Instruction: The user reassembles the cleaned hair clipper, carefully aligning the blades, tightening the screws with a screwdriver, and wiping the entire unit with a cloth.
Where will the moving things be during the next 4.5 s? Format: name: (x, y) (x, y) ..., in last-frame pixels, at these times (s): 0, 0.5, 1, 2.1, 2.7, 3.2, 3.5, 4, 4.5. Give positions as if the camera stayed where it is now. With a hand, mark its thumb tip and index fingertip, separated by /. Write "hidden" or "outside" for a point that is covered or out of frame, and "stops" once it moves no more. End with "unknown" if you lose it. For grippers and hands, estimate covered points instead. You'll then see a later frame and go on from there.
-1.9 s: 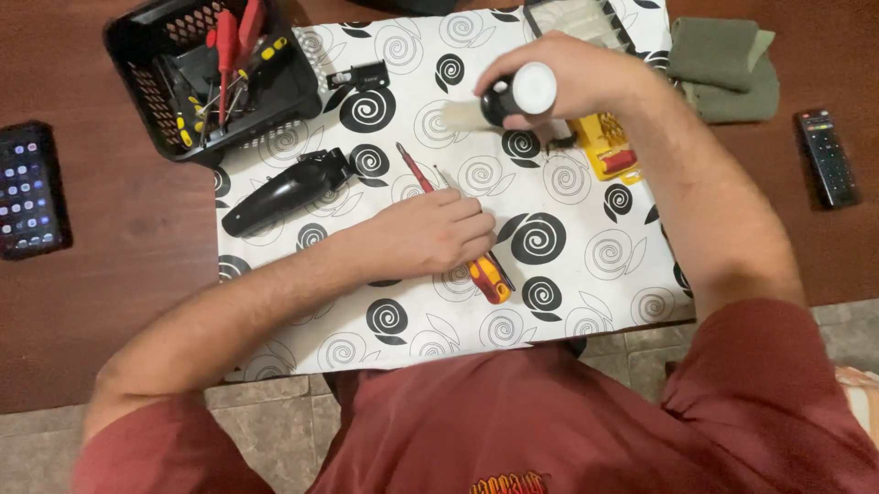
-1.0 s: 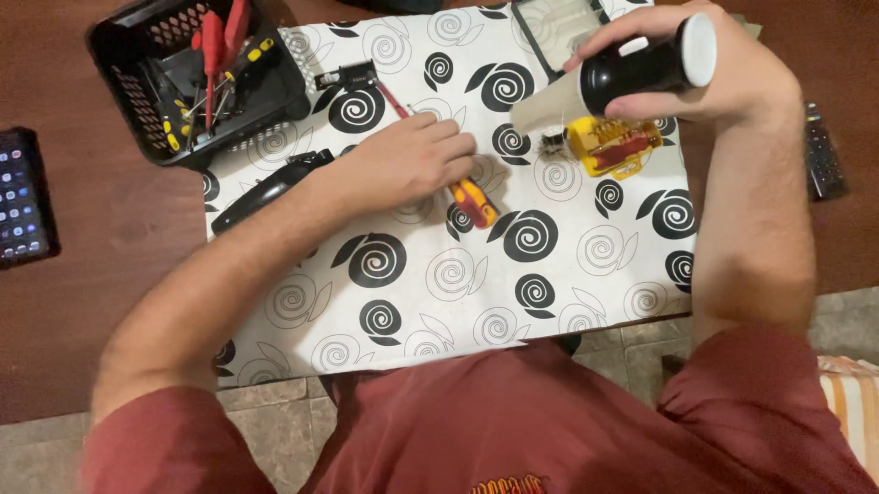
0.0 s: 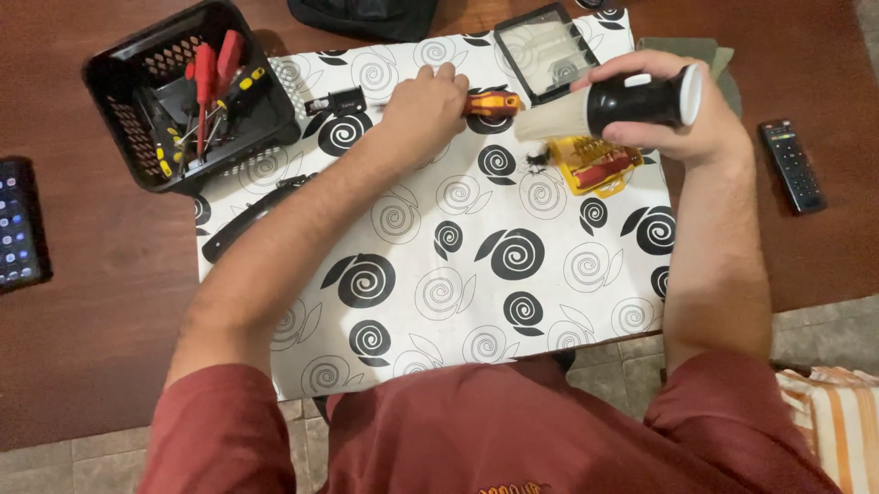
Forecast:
black neck duster brush with white bristles: (611, 107) (565, 114) (638, 84) (381, 17) (377, 36) (377, 36) (368, 35) (518, 99) (539, 135)
red and yellow screwdriver: (464, 103) (423, 109) stops
black hair clipper: (253, 215) (253, 215) (253, 215) (253, 215) (253, 215) (262, 206) (253, 195) (329, 197) (343, 214)
left hand: (461, 121)/(455, 95) (527, 111)/(519, 48) (510, 142)/(518, 148) outside (341, 112)/(308, 73) (311, 215)/(281, 185) (352, 194)/(348, 130) (368, 189)/(392, 148) (381, 183)/(410, 159)
right hand: (604, 135)/(593, 83) (546, 140)/(552, 96) (630, 97)/(649, 52) (494, 167)/(483, 142) (489, 178)/(480, 155) (398, 113)/(410, 47) (370, 80)/(372, 24) (544, 137)/(554, 95) (574, 141)/(593, 100)

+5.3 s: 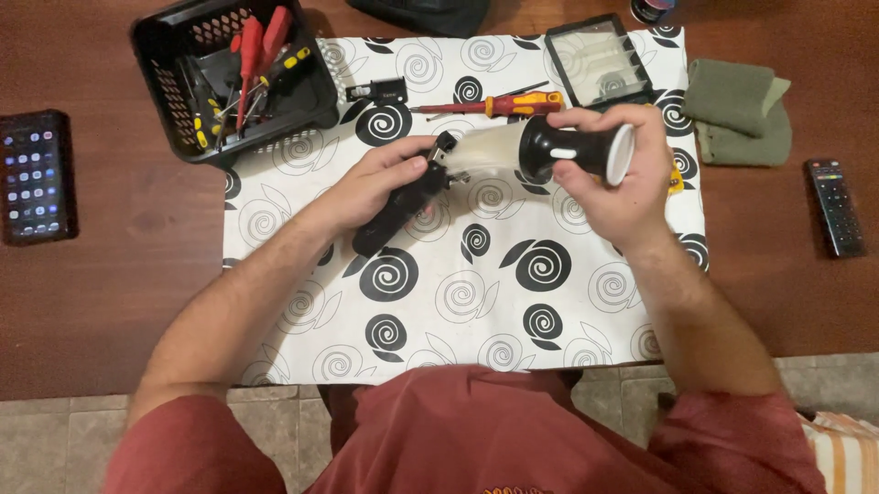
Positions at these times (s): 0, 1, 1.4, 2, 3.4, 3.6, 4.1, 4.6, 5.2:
black neck duster brush with white bristles: (543, 150) (561, 129) (587, 99) (629, 91) (528, 159) (545, 151) (532, 176) (575, 121) (548, 146)
black hair clipper: (407, 196) (434, 164) (435, 157) (432, 161) (415, 160) (414, 157) (411, 149) (429, 144) (416, 135)
left hand: (421, 162)/(448, 147) (446, 172)/(459, 130) (453, 182)/(444, 118) (439, 172)/(428, 134) (439, 152)/(447, 143) (436, 148)/(444, 140) (427, 143)/(437, 132) (428, 170)/(429, 122) (434, 169)/(415, 112)
right hand: (555, 162)/(605, 131) (573, 127)/(618, 117) (615, 110)/(656, 87) (701, 91)/(667, 73) (524, 188)/(549, 154) (542, 173)/(571, 142) (527, 190)/(552, 166) (583, 131)/(616, 101) (572, 164)/(630, 110)

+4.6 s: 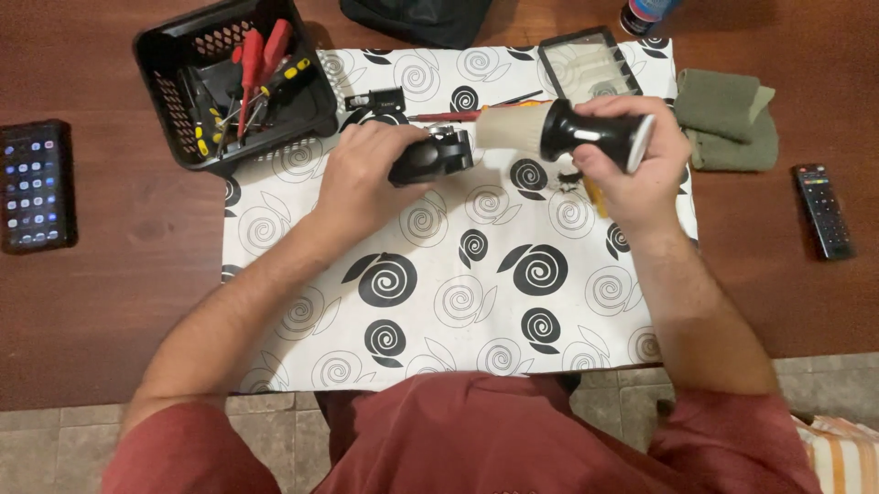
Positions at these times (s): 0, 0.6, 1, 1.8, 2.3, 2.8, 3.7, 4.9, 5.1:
black neck duster brush with white bristles: (563, 133) (538, 157) (529, 153) (466, 170) (455, 159) (456, 162) (456, 162) (497, 182) (506, 185)
black hair clipper: (423, 156) (411, 147) (400, 186) (365, 207) stops
left hand: (423, 181)/(423, 135) (428, 180)/(409, 125) (387, 218)/(400, 167) (446, 182)/(430, 153) (437, 173)/(419, 145) (435, 179)/(418, 150) (436, 177)/(417, 155) (471, 197)/(463, 172) (464, 199)/(456, 172)
right hand: (572, 143)/(603, 114) (562, 175)/(616, 122) (546, 172)/(612, 122) (489, 223)/(532, 143) (519, 196)/(538, 140) (533, 175)/(526, 158) (536, 160)/(517, 171) (507, 220)/(522, 148) (512, 212)/(519, 163)

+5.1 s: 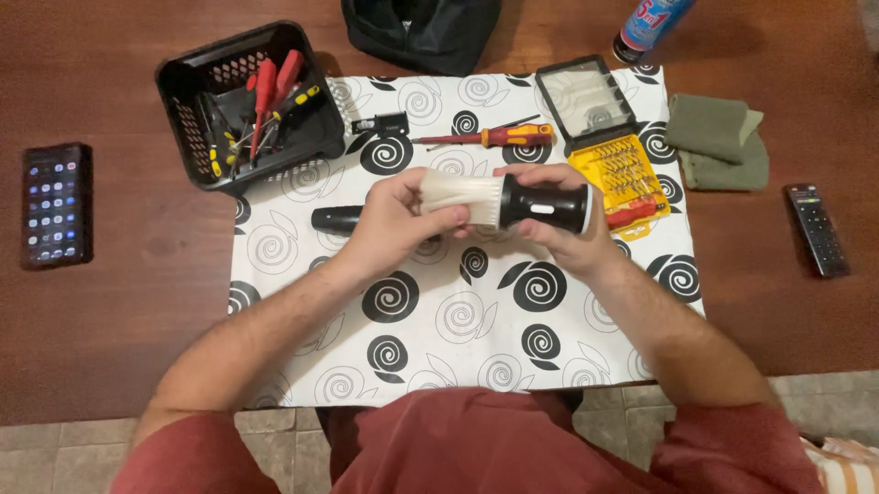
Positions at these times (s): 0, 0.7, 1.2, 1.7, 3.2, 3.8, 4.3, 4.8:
black neck duster brush with white bristles: (507, 202) (549, 187) (559, 186) (556, 198) (552, 212) (504, 262) (488, 267) (457, 266)
black hair clipper: (357, 221) (405, 225) (434, 197) (438, 199) (417, 210) (378, 197) (376, 200) (383, 197)
left hand: (466, 216)/(459, 190) (394, 251)/(413, 204) (448, 224)/(455, 172) (453, 228)/(460, 173) (424, 203)/(448, 177) (385, 224)/(417, 164) (397, 226)/(426, 164) (400, 218)/(426, 159)
right hand: (513, 227)/(519, 181) (532, 222)/(538, 153) (530, 205)/(548, 152) (527, 217)/(532, 170) (521, 218)/(543, 191) (486, 249)/(476, 235) (477, 252)/(460, 251) (465, 276)/(452, 239)

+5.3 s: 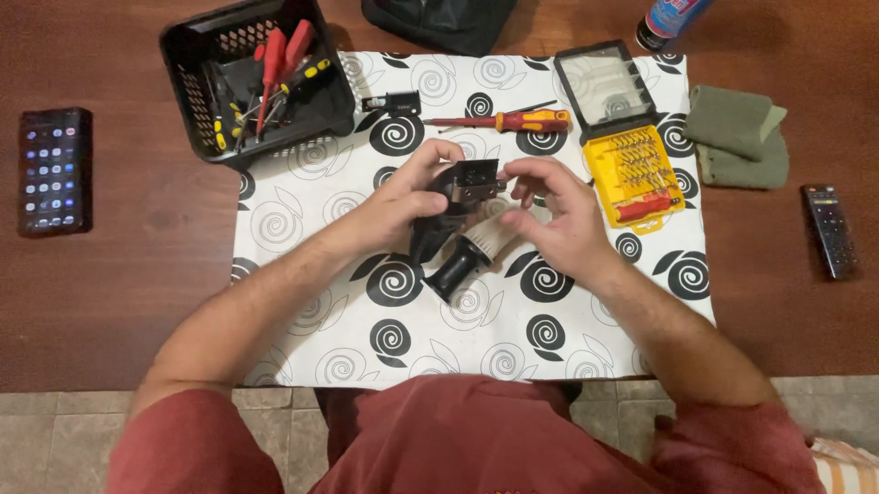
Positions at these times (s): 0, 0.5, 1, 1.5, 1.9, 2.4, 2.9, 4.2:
black neck duster brush with white bristles: (472, 252) (472, 252) (469, 259) (604, 168) (580, 186) (593, 178) (578, 190) (576, 183)
left hand: (448, 206)/(469, 166) (459, 210)/(481, 175) (435, 182)/(459, 162) (454, 181)/(467, 174) (460, 194)/(476, 183) (457, 188)/(470, 172) (458, 193)/(470, 171) (456, 181)/(467, 164)
right hand: (499, 217)/(508, 169) (512, 192)/(503, 181) (475, 273)/(459, 231) (564, 192)/(614, 140) (528, 206)/(569, 155) (538, 186)/(583, 144) (540, 202)/(561, 159) (528, 189)/(563, 151)

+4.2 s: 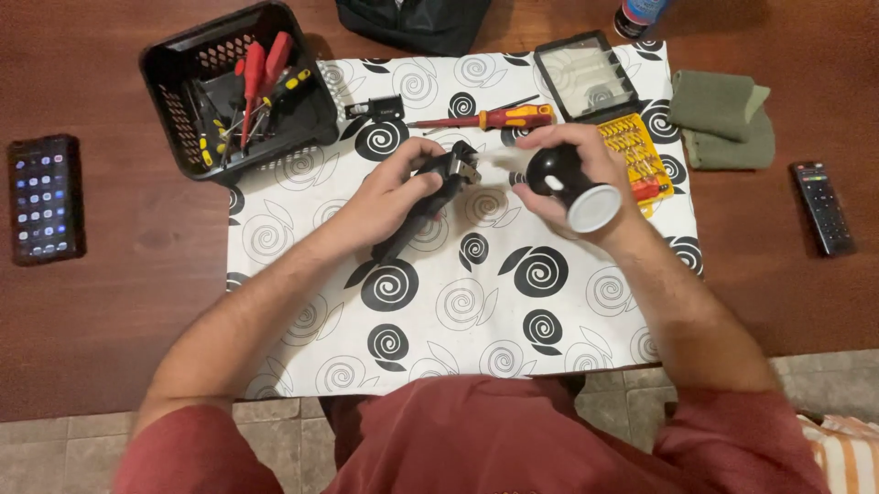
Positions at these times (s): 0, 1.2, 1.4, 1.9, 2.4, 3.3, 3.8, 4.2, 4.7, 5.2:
black neck duster brush with white bristles: (554, 176) (571, 171) (529, 192) (551, 162) (567, 178) (481, 256) (491, 260) stops
black hair clipper: (426, 200) (419, 192) (429, 202) (437, 193) (442, 165) (405, 130) (452, 174) (464, 188) (473, 194) (473, 201)
left hand: (437, 181)/(447, 163) (414, 146)/(439, 154) (429, 160)/(451, 162) (449, 181)/(455, 144) (446, 190)/(450, 133) (409, 140)/(401, 93) (455, 198)/(450, 139) (464, 212)/(469, 146) (465, 219)/(477, 154) (474, 228)/(478, 152)
right hand: (509, 184)/(540, 144) (522, 211)/(577, 160) (491, 218)/(520, 187) (513, 177)/(541, 133) (518, 197)/(564, 139) (486, 283)/(473, 240) (500, 184)/(473, 158) (487, 198)/(471, 168) (483, 213)/(471, 182) (495, 215)/(478, 196)

